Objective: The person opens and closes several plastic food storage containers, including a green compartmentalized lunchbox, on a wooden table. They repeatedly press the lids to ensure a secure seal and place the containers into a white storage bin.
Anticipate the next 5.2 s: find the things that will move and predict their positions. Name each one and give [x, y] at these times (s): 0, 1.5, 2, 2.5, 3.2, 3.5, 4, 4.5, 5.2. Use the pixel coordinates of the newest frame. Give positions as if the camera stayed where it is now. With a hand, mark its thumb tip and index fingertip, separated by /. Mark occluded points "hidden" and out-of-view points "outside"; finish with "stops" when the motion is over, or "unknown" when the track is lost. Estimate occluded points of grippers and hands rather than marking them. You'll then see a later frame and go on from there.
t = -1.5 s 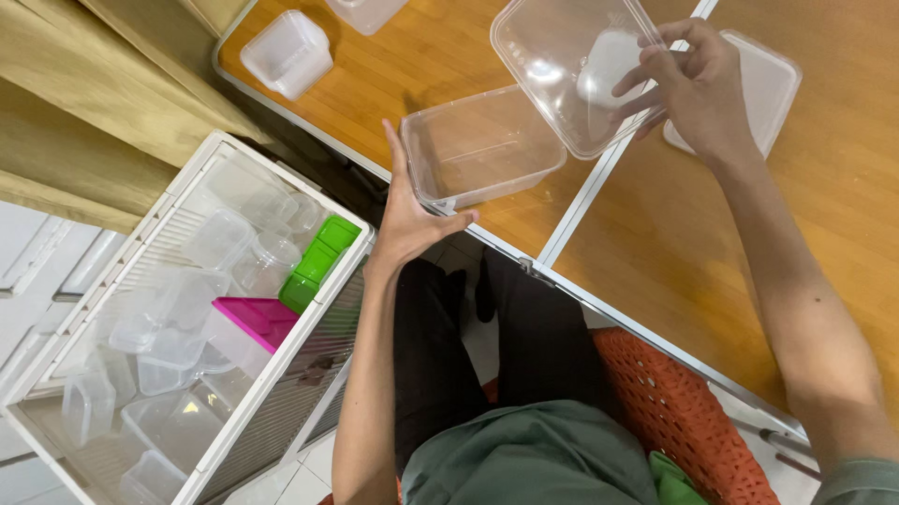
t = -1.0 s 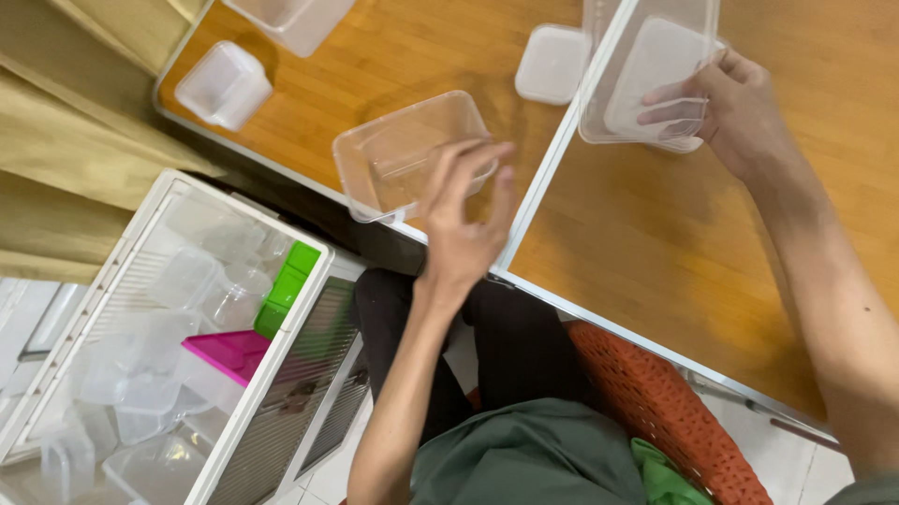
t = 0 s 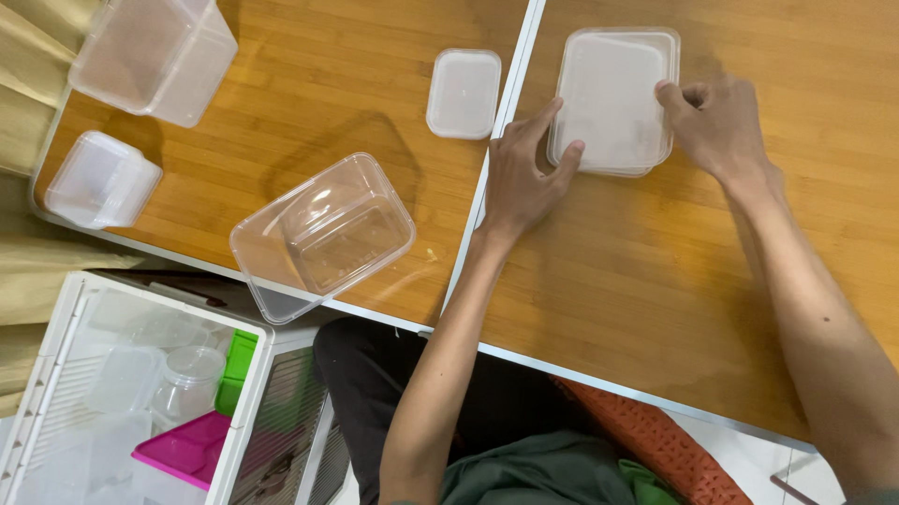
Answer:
large clear rectangular lid: [615, 101] [616, 110] [589, 117] [584, 121] [592, 116] [589, 106] [541, 145] stops
large clear rectangular container: [324, 237] [324, 237] [324, 237] [324, 237] [324, 237] [324, 237] [324, 237] [307, 232] [231, 191]
large frosted rectangular lid: [612, 107] [619, 109] [595, 116] [587, 120] [594, 116] [591, 110] hidden hidden hidden
left hand: [580, 150]/[558, 103] [583, 104]/[568, 78] [554, 111]/[537, 81] [548, 116]/[536, 87] [562, 112]/[538, 64] [547, 95]/[534, 57] [357, 184]/[349, 154] [233, 310]/[228, 277] [171, 281]/[151, 253]
right hand: [667, 88]/[687, 138] [652, 117]/[646, 92] [626, 118]/[621, 101] [618, 120]/[615, 115] [626, 117]/[624, 109] [628, 103]/[620, 97] [488, 188]/[488, 184] [354, 223]/[357, 200] [270, 188]/[269, 155]

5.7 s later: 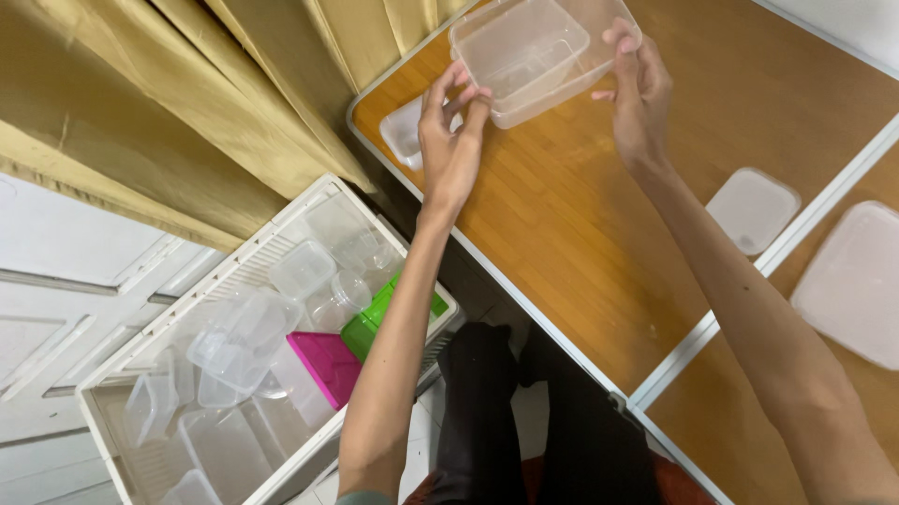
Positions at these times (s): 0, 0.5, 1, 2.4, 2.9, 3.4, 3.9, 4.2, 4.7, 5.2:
large clear rectangular container: [544, 53] [521, 55] [526, 63] [515, 81] stops
left hand: [484, 95]/[459, 63] [481, 83]/[449, 49] [479, 95]/[450, 59] [480, 97]/[448, 54] [422, 226]/[411, 195] [324, 324]/[325, 308] [307, 299]/[304, 285] [315, 295]/[302, 270] [309, 297]/[298, 267] [321, 288]/[307, 270]
right hand: [627, 48]/[616, 25] [590, 27]/[595, 14] [594, 55]/[592, 56] [588, 94]/[619, 73] [482, 217]/[478, 198] [374, 315]/[365, 306] [361, 298]/[356, 287] [348, 268]/[340, 258] [324, 264]/[331, 262] [340, 259]/[351, 255]

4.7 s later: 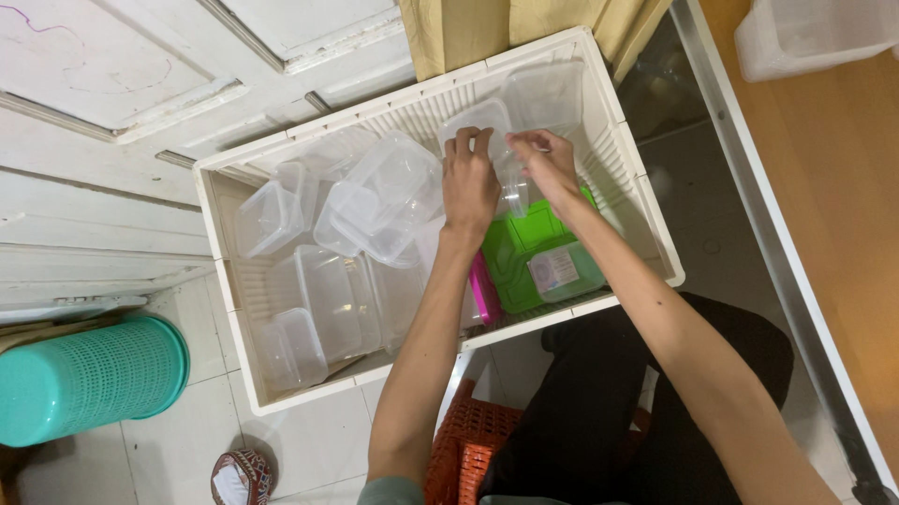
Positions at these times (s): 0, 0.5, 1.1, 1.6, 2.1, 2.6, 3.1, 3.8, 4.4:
small clear lidded container: [478, 135] [501, 144] [688, 198] outside outside outside outside outside outside
left hand: [480, 172]/[489, 130] [521, 176]/[521, 146] [700, 272]/[717, 239] outside outside outside outside outside outside
right hand: [513, 141]/[515, 141] [546, 147]/[552, 147] [742, 234]/[757, 191] outside outside outside outside outside outside

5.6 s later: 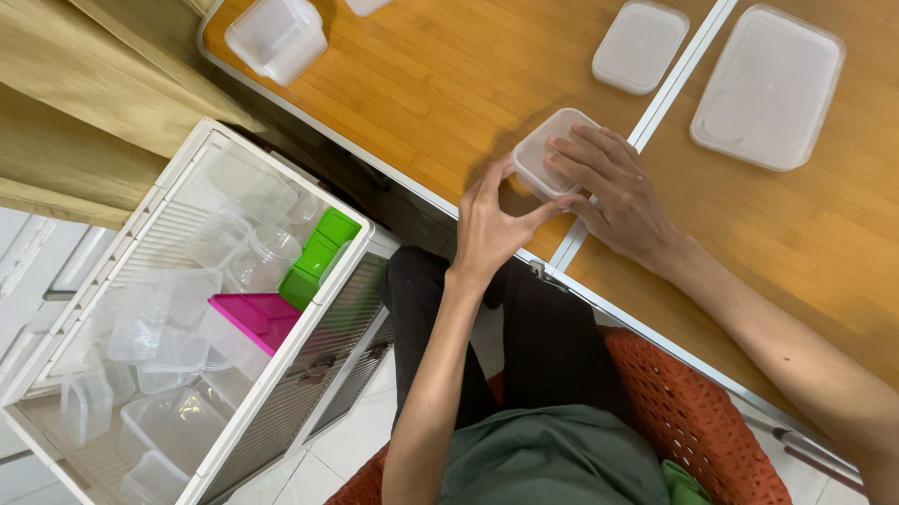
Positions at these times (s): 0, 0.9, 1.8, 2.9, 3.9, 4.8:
small clear lidded container: [560, 156] [558, 150] [529, 137] stops
left hand: [567, 206]/[520, 160] [564, 189]/[516, 159] [545, 179]/[490, 136] [538, 190]/[490, 141] [548, 182]/[494, 147] [544, 180]/[491, 131]
right hand: [554, 203]/[548, 158] [557, 176]/[550, 151] [531, 164]/[521, 140] [530, 173]/[519, 140] [531, 173]/[523, 141] [530, 166]/[527, 138]

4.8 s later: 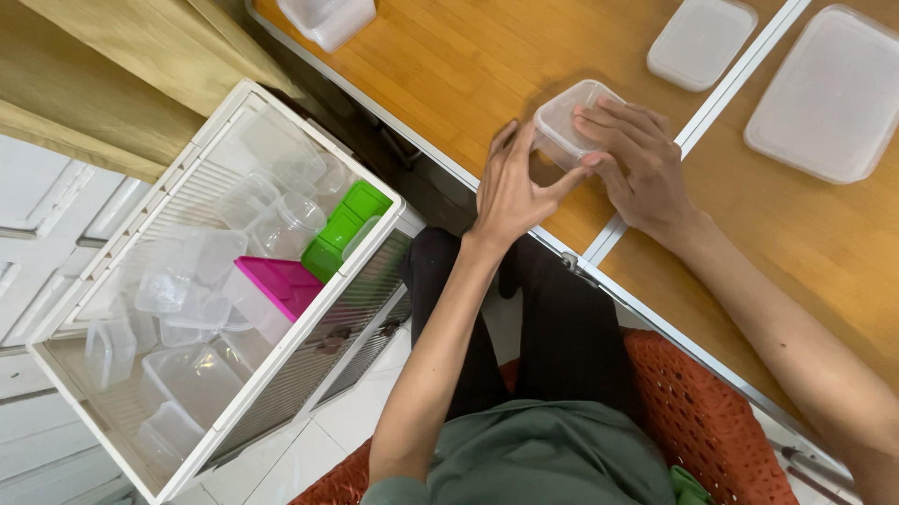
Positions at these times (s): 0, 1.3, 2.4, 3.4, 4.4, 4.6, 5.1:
left hand: [590, 170]/[539, 114] [598, 168]/[546, 132] [593, 167]/[541, 127] [593, 188]/[540, 82] [590, 184]/[544, 84] [591, 179]/[543, 83] [592, 191]/[546, 89]
right hand: [582, 153]/[581, 123] [592, 155]/[580, 127] [596, 139]/[582, 134] [593, 150]/[588, 148] [596, 154]/[580, 142] [599, 151]/[580, 139] [596, 159]/[586, 146]

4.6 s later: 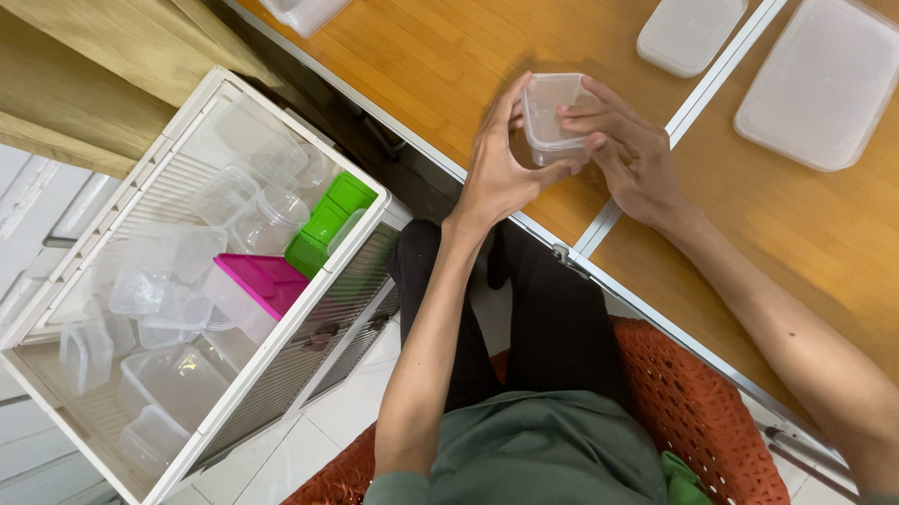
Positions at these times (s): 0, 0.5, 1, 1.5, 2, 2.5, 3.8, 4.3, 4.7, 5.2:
left hand: [579, 171]/[529, 72] [581, 183]/[532, 78] [564, 170]/[506, 75] [567, 168]/[515, 73] [578, 192]/[522, 82] [585, 172]/[524, 76] [557, 187]/[521, 80] [563, 186]/[527, 79] [565, 183]/[526, 76] [580, 169]/[521, 72]
right hand: [587, 142]/[568, 130] [584, 150]/[574, 137] [569, 160]/[566, 137] [567, 165]/[549, 150] [561, 171]/[551, 143] [570, 149]/[565, 138] [575, 154]/[570, 143] [584, 147]/[574, 137] [583, 146]/[573, 132] [566, 154]/[561, 134]

